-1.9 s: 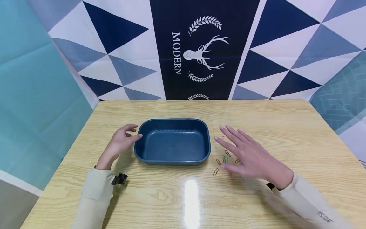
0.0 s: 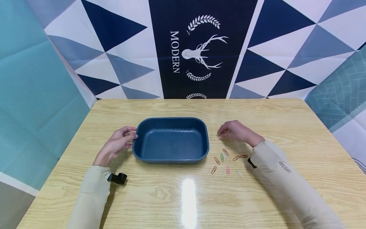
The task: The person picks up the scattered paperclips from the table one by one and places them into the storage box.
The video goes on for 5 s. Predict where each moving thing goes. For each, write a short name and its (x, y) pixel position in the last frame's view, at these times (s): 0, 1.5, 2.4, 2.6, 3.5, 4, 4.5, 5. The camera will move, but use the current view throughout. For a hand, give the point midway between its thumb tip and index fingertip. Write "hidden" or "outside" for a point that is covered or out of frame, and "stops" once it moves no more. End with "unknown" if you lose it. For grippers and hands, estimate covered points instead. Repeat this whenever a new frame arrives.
pink paperclip: (220, 137) (232, 129) (228, 124) (226, 124) (211, 124) (203, 124) (194, 125) (192, 126)
right hand: (226, 135) (238, 129) (233, 123) (232, 123) (218, 123) (209, 123) (200, 124) (198, 125)

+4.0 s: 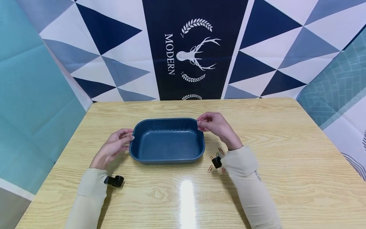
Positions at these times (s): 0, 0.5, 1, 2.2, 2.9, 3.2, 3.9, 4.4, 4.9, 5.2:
pink paperclip: (198, 123) (189, 125) (187, 126) (184, 142) stops
right hand: (204, 123) (195, 124) (193, 125) (195, 122) (200, 118) (208, 117) (219, 123) (224, 128) (229, 132) (235, 138)

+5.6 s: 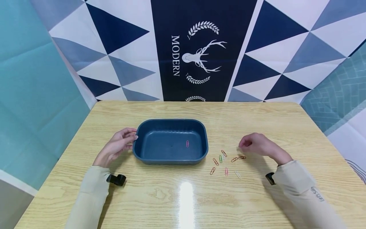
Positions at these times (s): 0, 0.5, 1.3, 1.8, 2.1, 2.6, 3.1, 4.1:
red paperclip: (242, 158) (241, 156) (239, 155) (236, 147) (235, 142) (235, 138) (233, 136) (222, 128)
right hand: (246, 149) (247, 158) (246, 157) (244, 149) (242, 142) (241, 137) (239, 134) (228, 127)

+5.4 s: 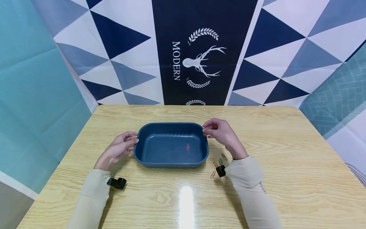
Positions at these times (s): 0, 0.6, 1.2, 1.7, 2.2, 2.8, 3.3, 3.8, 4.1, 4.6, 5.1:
red paperclip: (204, 129) (193, 130) (191, 156) stops
right hand: (210, 129) (199, 130) (199, 128) (200, 128) (200, 129) (213, 130) (228, 136) (231, 144) (231, 150) (230, 154) (229, 155)

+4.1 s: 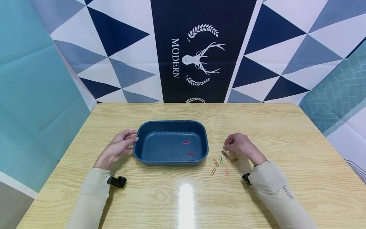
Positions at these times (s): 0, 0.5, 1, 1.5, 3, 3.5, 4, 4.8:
red paperclip: (224, 154) (224, 154) (223, 154) (222, 152) (223, 144) (224, 142) (225, 139) (214, 134)
right hand: (231, 148) (230, 151) (229, 152) (228, 149) (230, 140) (230, 138) (231, 135) (221, 131)

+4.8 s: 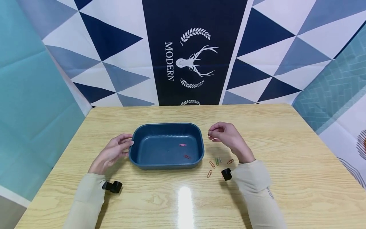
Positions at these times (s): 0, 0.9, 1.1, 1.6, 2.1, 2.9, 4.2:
red paperclip: (209, 135) (194, 135) (188, 135) (186, 137) (183, 151) stops
right hand: (216, 132) (200, 131) (194, 131) (191, 134) (192, 133) (193, 132) (198, 128)

